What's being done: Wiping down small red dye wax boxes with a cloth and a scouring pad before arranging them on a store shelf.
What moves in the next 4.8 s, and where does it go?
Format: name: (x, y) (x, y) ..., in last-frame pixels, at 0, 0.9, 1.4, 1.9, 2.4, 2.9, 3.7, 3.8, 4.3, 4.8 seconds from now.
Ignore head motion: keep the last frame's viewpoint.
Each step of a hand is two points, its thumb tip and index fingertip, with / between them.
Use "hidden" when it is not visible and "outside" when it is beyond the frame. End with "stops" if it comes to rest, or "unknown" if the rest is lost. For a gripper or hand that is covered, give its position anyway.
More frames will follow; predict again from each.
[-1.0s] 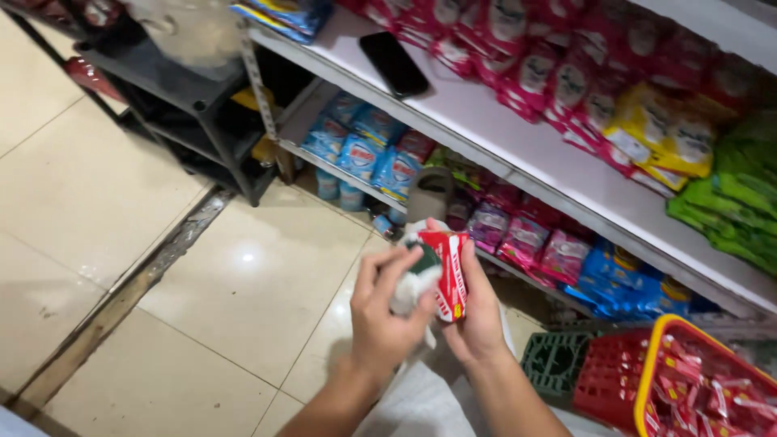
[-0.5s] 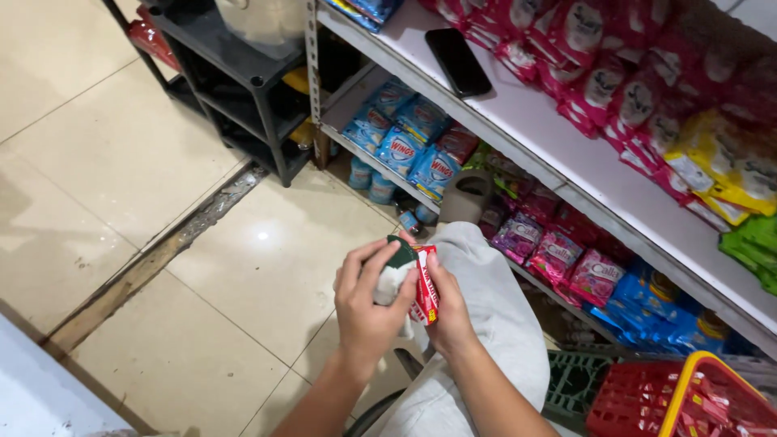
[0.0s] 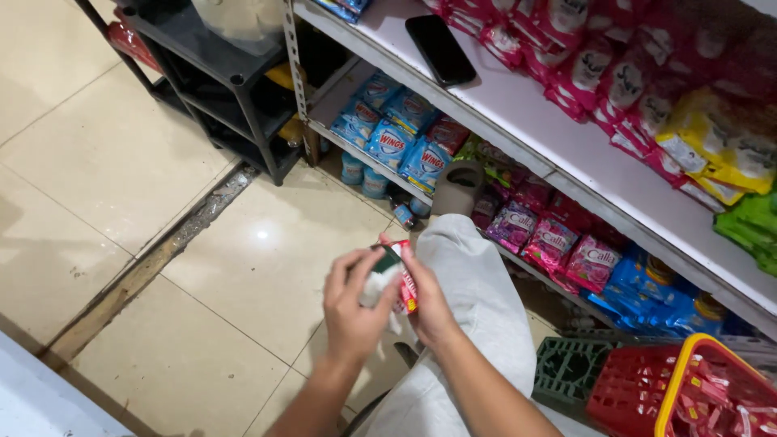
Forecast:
red dye wax box: (403, 277) (405, 263) (416, 264) (429, 294) (494, 329) (590, 344) outside outside (741, 377) (770, 398)
white cloth with green scouring pad: (381, 279) (408, 311) (396, 312) (402, 321) (448, 320) (551, 340) outside outside (680, 426) (622, 420)
left hand: (401, 283)/(384, 253) (426, 321)/(413, 284) (416, 317)/(399, 284) (421, 323)/(399, 285) (471, 321)/(457, 283) (579, 319)/(578, 294) outside/(671, 421) outside/(681, 404) outside/(708, 381) (658, 389)/(674, 351)
right hand: (410, 250)/(383, 239) (427, 240)/(393, 227) (448, 236)/(406, 213) (452, 276)/(424, 238) (512, 350)/(492, 267) (611, 356)/(600, 314) outside outside outside outside

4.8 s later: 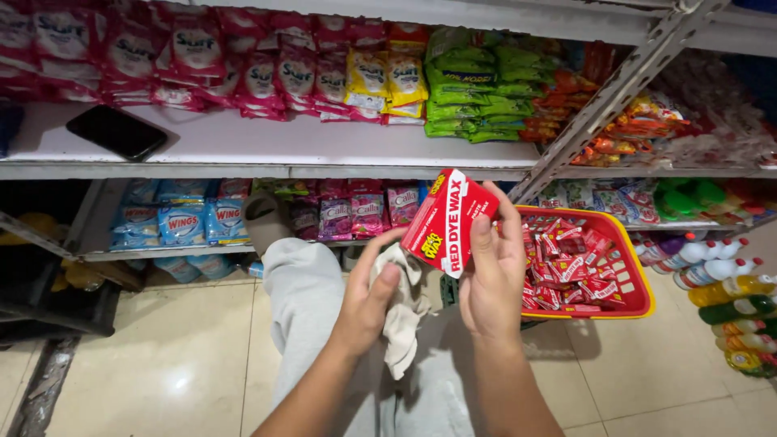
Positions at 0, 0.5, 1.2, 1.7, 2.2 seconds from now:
red dye wax box: (450, 222) (415, 221) outside outside outside
white cloth with green scouring pad: (402, 303) (405, 294) (442, 208) (444, 218) (440, 220)
left hand: (397, 267)/(406, 233) (410, 271)/(389, 203) (453, 176)/(458, 153) (453, 205)/(453, 186) (451, 218)/(448, 199)
right hand: (488, 218)/(488, 185) (445, 215)/(449, 180) (539, 6)/outside outside outside

